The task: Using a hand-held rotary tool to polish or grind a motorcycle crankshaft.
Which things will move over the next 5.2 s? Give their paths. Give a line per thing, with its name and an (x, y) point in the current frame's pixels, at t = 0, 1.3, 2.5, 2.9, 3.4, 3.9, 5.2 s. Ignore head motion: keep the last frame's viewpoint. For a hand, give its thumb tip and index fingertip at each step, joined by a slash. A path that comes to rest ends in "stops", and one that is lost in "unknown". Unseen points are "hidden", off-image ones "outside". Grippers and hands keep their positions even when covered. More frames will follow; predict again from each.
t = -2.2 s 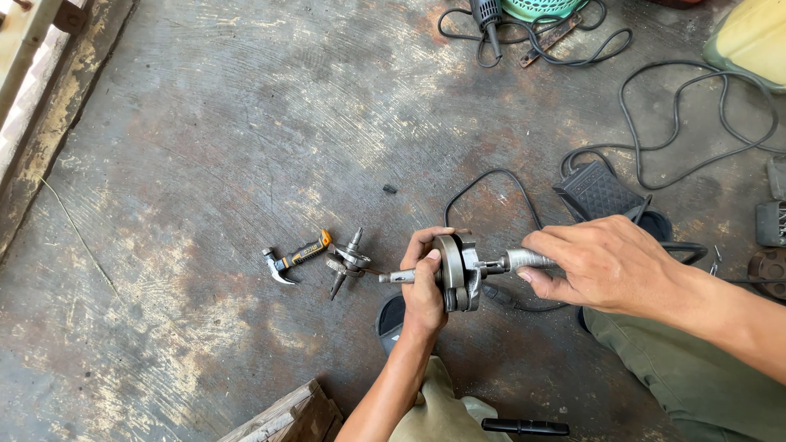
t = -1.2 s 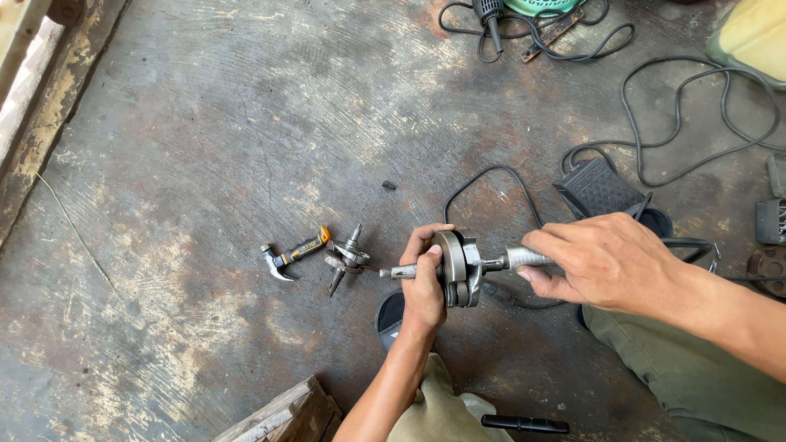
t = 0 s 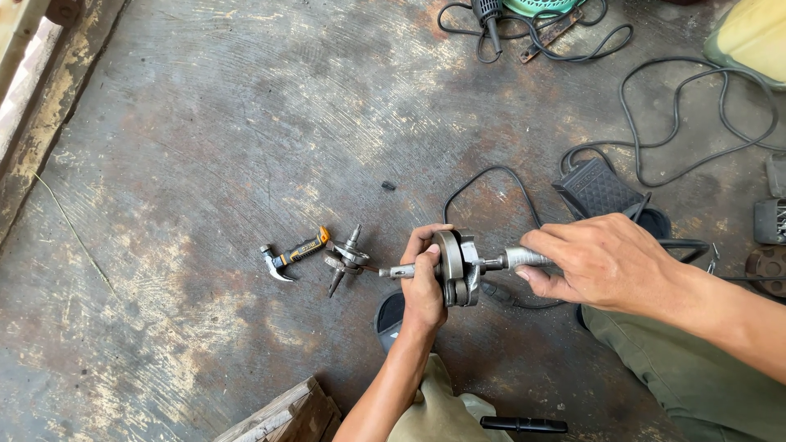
large steel crankshaft with connecting rod: (456, 268) (456, 268) (448, 271) (451, 269) (475, 275) (476, 233) (502, 299)
silver rotary tool handpiece: (526, 257) (525, 256) (539, 229) (550, 226) (614, 183) (641, 178) (605, 334)
left hand: (435, 255)/(450, 229) (436, 255)/(452, 230) (430, 253)/(453, 227) (428, 244)/(464, 226) (475, 255)/(493, 227) (451, 194)/(500, 203) (477, 268)/(501, 250)
right hand: (532, 264)/(539, 250) (533, 264)/(539, 250) (540, 247)/(541, 218) (549, 248)/(550, 212) (599, 209)/(620, 195) (623, 199)/(637, 207) (603, 326)/(544, 273)

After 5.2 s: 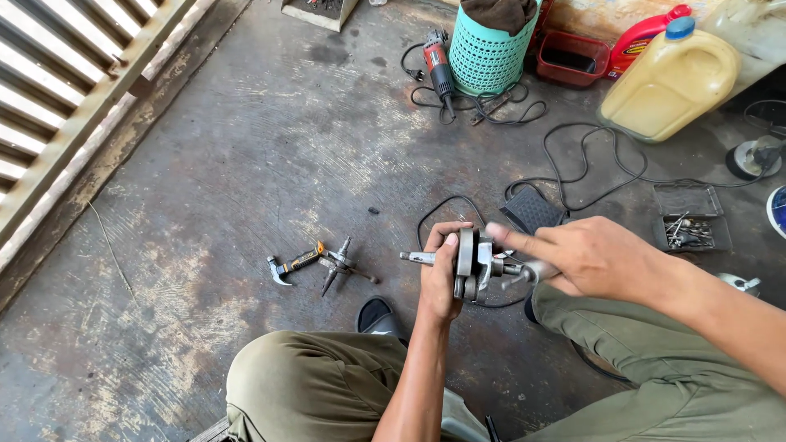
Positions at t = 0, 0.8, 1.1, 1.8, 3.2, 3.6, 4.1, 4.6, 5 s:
large steel crankshaft with connecting rod: (472, 263) (476, 257) (474, 256) (475, 256) (483, 251) (484, 248) (483, 244) (484, 253) (483, 240)
silver rotary tool handpiece: (540, 270) (548, 269) (545, 274) (539, 284) (579, 207) (580, 208) (562, 223) (573, 243) (557, 224)
left hand: (453, 239)/(468, 228) (450, 236)/(458, 232) (448, 235)/(460, 230) (448, 234)/(460, 229) (452, 225)/(478, 213) (461, 228)/(476, 211) (463, 232)/(470, 205) (462, 233)/(475, 206) (456, 221)/(497, 218)
right hand: (541, 272)/(495, 226) (552, 277)/(499, 228) (554, 277)/(495, 234) (548, 287)/(491, 247) (560, 216)/(548, 191) (561, 217)/(550, 192) (548, 235)/(532, 213) (550, 254)/(550, 244) (541, 235)/(542, 228)

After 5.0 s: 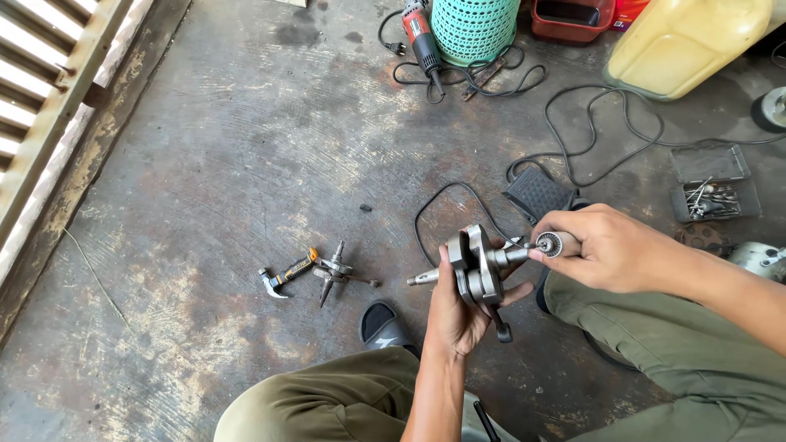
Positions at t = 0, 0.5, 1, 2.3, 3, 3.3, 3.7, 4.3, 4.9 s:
large steel crankshaft with connecting rod: (475, 266) (468, 260) (479, 257) (455, 269) (454, 286) (456, 283) (472, 282) stops
silver rotary tool handpiece: (556, 244) (549, 246) (544, 240) (577, 240) (578, 238) (552, 249) (536, 246) stops
left hand: (442, 247)/(490, 236) (433, 244)/(472, 233) (458, 252)/(462, 230) (419, 291)/(465, 228) (392, 275)/(499, 254) (399, 271)/(498, 255) (411, 268)/(503, 261) (416, 263)/(503, 257) (407, 261)/(480, 276)
right hand: (539, 258)/(540, 249) (539, 258)/(530, 240) (544, 255)/(532, 239) (547, 258)/(529, 244) (545, 256)/(527, 237) (515, 286)/(505, 249) (508, 271)/(500, 250) (509, 270)/(503, 253) (515, 267)/(510, 250)

